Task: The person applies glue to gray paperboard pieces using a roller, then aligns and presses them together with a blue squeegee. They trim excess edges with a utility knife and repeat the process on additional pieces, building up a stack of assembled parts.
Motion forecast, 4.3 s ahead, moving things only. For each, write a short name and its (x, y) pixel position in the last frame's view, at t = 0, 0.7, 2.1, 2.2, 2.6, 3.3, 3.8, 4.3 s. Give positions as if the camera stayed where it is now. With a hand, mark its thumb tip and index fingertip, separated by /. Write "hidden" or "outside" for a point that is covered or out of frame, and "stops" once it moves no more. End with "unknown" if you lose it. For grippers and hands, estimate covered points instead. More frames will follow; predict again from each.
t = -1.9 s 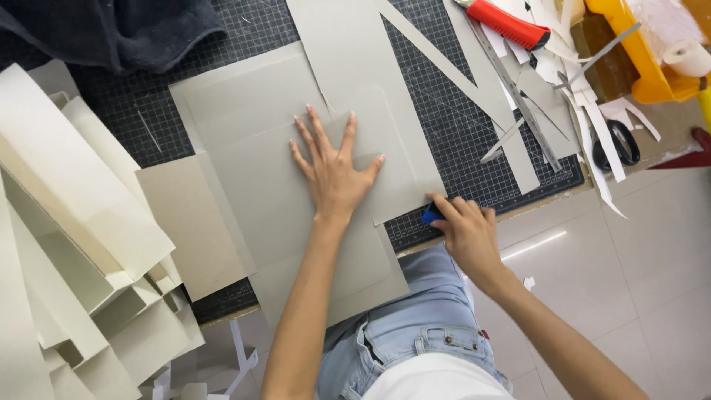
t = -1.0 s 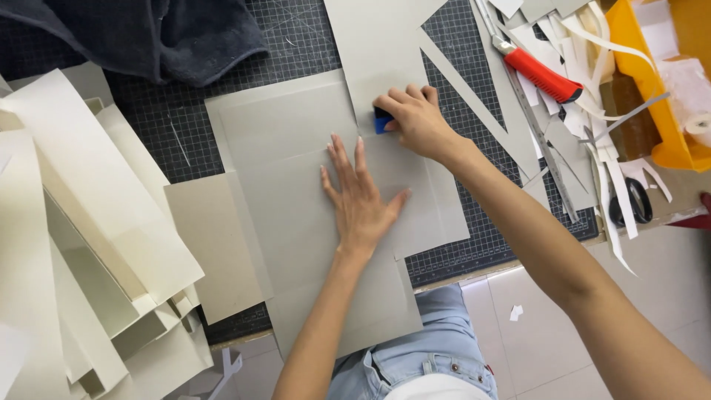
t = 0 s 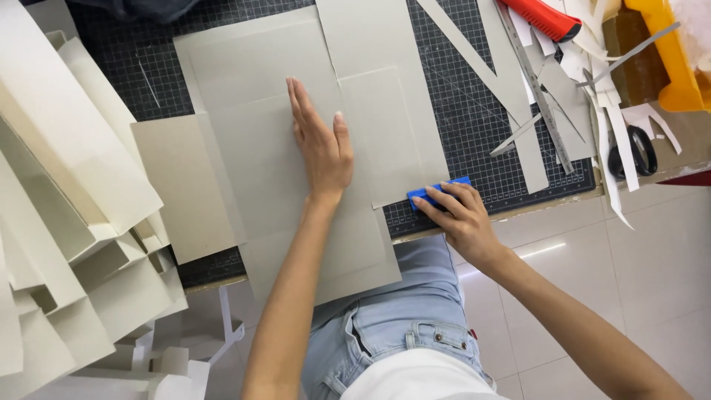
blue squeegee: (439, 193) (448, 198) (405, 203) (405, 204) (411, 162) (376, 185) (385, 182) (367, 166)
left hand: (335, 115)/(297, 81) (337, 114)/(302, 79) (348, 122)/(314, 83) (348, 122)/(314, 83) (341, 123)/(307, 84) (329, 121)/(296, 85) (326, 123)/(289, 89) (304, 124)/(259, 97)
right hand: (436, 212)/(415, 202) (448, 218)/(424, 209) (415, 213)/(385, 209) (411, 215)/(381, 210) (412, 171)/(415, 145) (378, 192)/(396, 169) (385, 190)/(383, 173) (379, 165)/(366, 152)

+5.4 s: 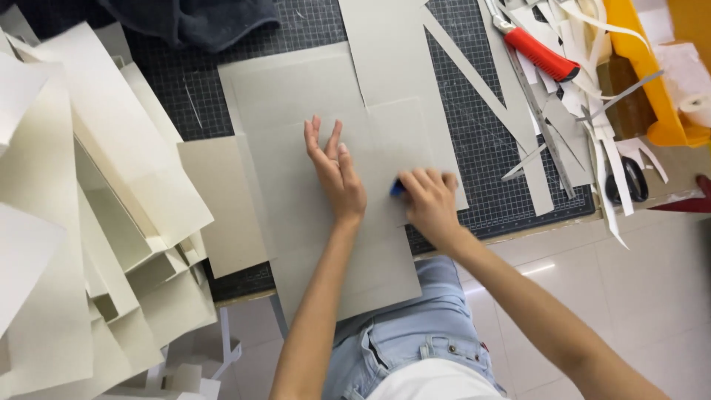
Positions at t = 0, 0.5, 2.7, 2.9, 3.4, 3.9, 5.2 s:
blue squeegee: (399, 188) (379, 87) (392, 116) (399, 193) (392, 192) (379, 157) (412, 198)
left hand: (337, 151)/(308, 126) (189, 5)/(107, 16) (235, 11)/outside (337, 120)/(322, 85) (345, 127)/(324, 99) (345, 130)/(326, 102) (347, 129)/(329, 103)
right hand: (412, 191)/(399, 180) (384, 96)/(388, 72) (390, 128)/(386, 101) (405, 190)/(393, 175) (399, 188)/(387, 174) (387, 160)/(377, 142) (417, 195)/(405, 175)

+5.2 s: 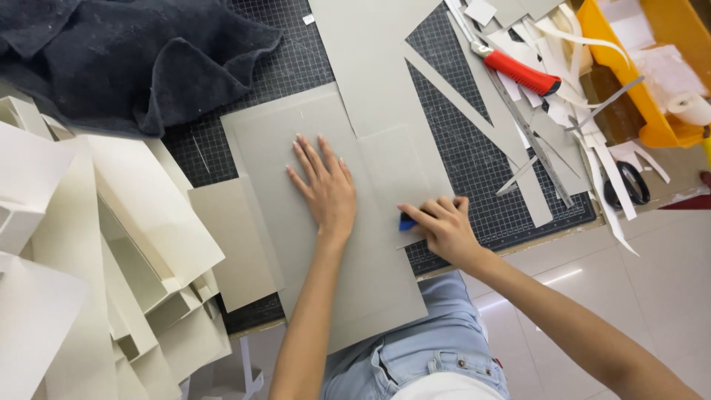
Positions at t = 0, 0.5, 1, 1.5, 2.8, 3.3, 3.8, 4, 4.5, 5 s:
blue squeegee: (409, 221) (362, 128) (407, 178) (469, 196) hidden hidden (513, 198) stops
cross-shaped gray paperboard piece: (322, 213) (322, 213) (322, 213) (322, 213) (445, 151) (444, 188) (377, 120) (342, 99) stops
long gray paper sheet: (361, 50) (361, 50) (361, 50) (361, 50) (531, 291) (489, 302) (401, 286) (353, 306) stops
red utility knife: (518, 70) (518, 70) (518, 70) (518, 70) (518, 70) (518, 70) (518, 70) (518, 70) (504, 64) (402, 191)
left hand: (339, 162)/(321, 139) (349, 171)/(327, 150) (348, 170)/(326, 149) (359, 182)/(336, 155) unknown
right hand: (413, 217)/(400, 199) (362, 141)/(370, 115) (406, 187)/(415, 169) (461, 205)/(475, 191) (480, 255)/(468, 206) outside/(279, 387) outside (522, 352)/(481, 344) (502, 84)/(520, 63) (415, 208)/(399, 186)

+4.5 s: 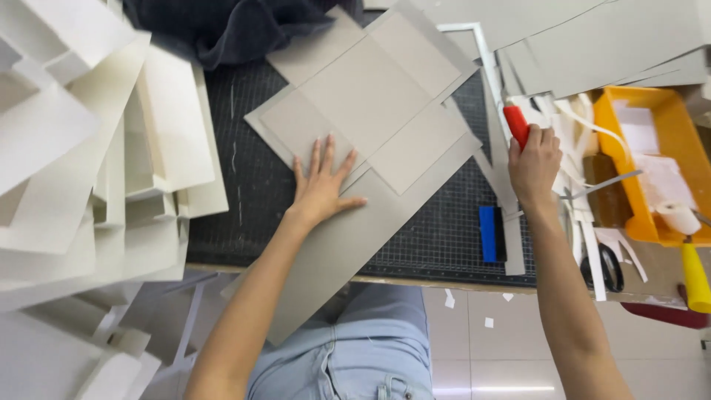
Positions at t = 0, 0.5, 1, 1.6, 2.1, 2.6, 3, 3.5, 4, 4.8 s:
cross-shaped gray paperboard piece: (364, 98) (364, 98) (364, 98) (364, 98) (364, 98) (364, 98) (364, 98) (364, 98) (364, 98) (380, 113)
long gray paper sheet: (311, 267) (311, 267) (311, 267) (311, 267) (311, 267) (311, 267) (311, 267) (305, 284) (331, 297) (598, 214)
red utility knife: (517, 124) (390, 191) (383, 180) (409, 204) (439, 205) (381, 182) (389, 187) (416, 171) (404, 232) (624, 297)
left hand: (367, 202)/(355, 153) (367, 206)/(354, 154) (367, 206)/(356, 155) (366, 205)/(354, 154) (366, 206)/(353, 154) (366, 206)/(352, 154) (366, 207)/(353, 154) (361, 247)/(345, 177) (340, 221)/(311, 190) (329, 162)/(303, 134)
right hand: (511, 141)/(531, 127) (397, 210)/(389, 186) (396, 199)/(377, 177) (429, 224)/(407, 201) (450, 226)/(429, 197) (393, 202)/(378, 179) (405, 204)/(383, 182) (402, 192)/(411, 182) (387, 271)/(404, 244) (589, 282)/(611, 294)

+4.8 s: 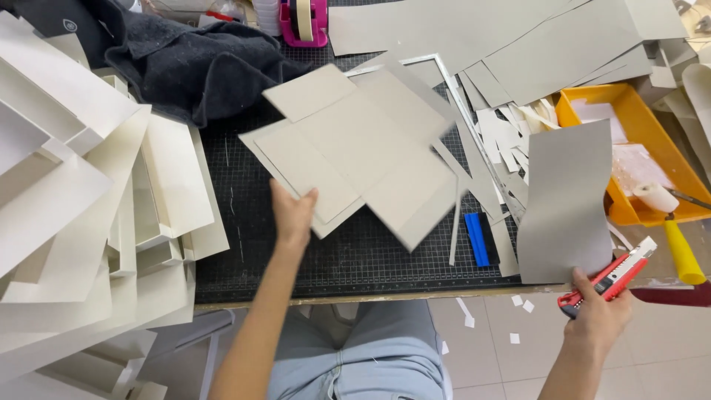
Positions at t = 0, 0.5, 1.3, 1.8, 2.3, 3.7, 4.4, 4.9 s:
cross-shaped gray paperboard piece: (358, 142) (390, 103) (351, 220) (331, 224) stops
long gray paper sheet: (567, 202) (557, 199) (509, 198) (485, 179) stops
red utility knife: (613, 278) (630, 254) (567, 281) (548, 231) stops
glue roller with yellow handle: (671, 222) (671, 222) (671, 222) (671, 222) (689, 186) (418, 220) (424, 211) (420, 168)
left hand: (315, 191)/(290, 170) (331, 119)/(367, 93) (349, 318)/(371, 298) (361, 363)/(356, 300) (347, 353)/(348, 305) (355, 198)/(342, 172) stops
right hand: (577, 269)/(600, 277) (581, 247)/(621, 249) (538, 270)/(558, 282) (656, 234)/(710, 232) (701, 202)/(702, 190) (427, 239)/(419, 229) (433, 224)/(428, 215) (425, 180)/(421, 169)

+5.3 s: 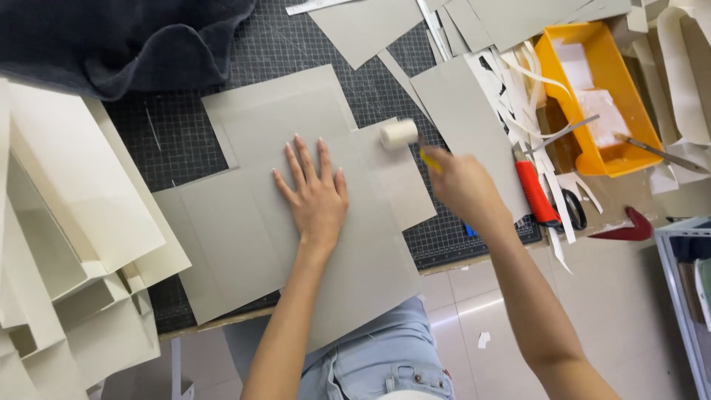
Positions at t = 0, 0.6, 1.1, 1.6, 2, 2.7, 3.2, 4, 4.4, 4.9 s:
glue roller with yellow handle: (420, 149) (439, 202) (439, 234) (420, 210) (421, 219) (425, 229) (395, 156) (393, 151) (441, 232) (406, 131)
right hand: (437, 178)/(425, 159) (453, 231)/(440, 208) (458, 269)/(443, 244) (431, 246)/(423, 219) (435, 261)/(426, 236) (441, 257)/(428, 236) (408, 179)/(396, 170) (405, 178)/(393, 163) (463, 261)/(447, 236) (420, 149)/(409, 133)

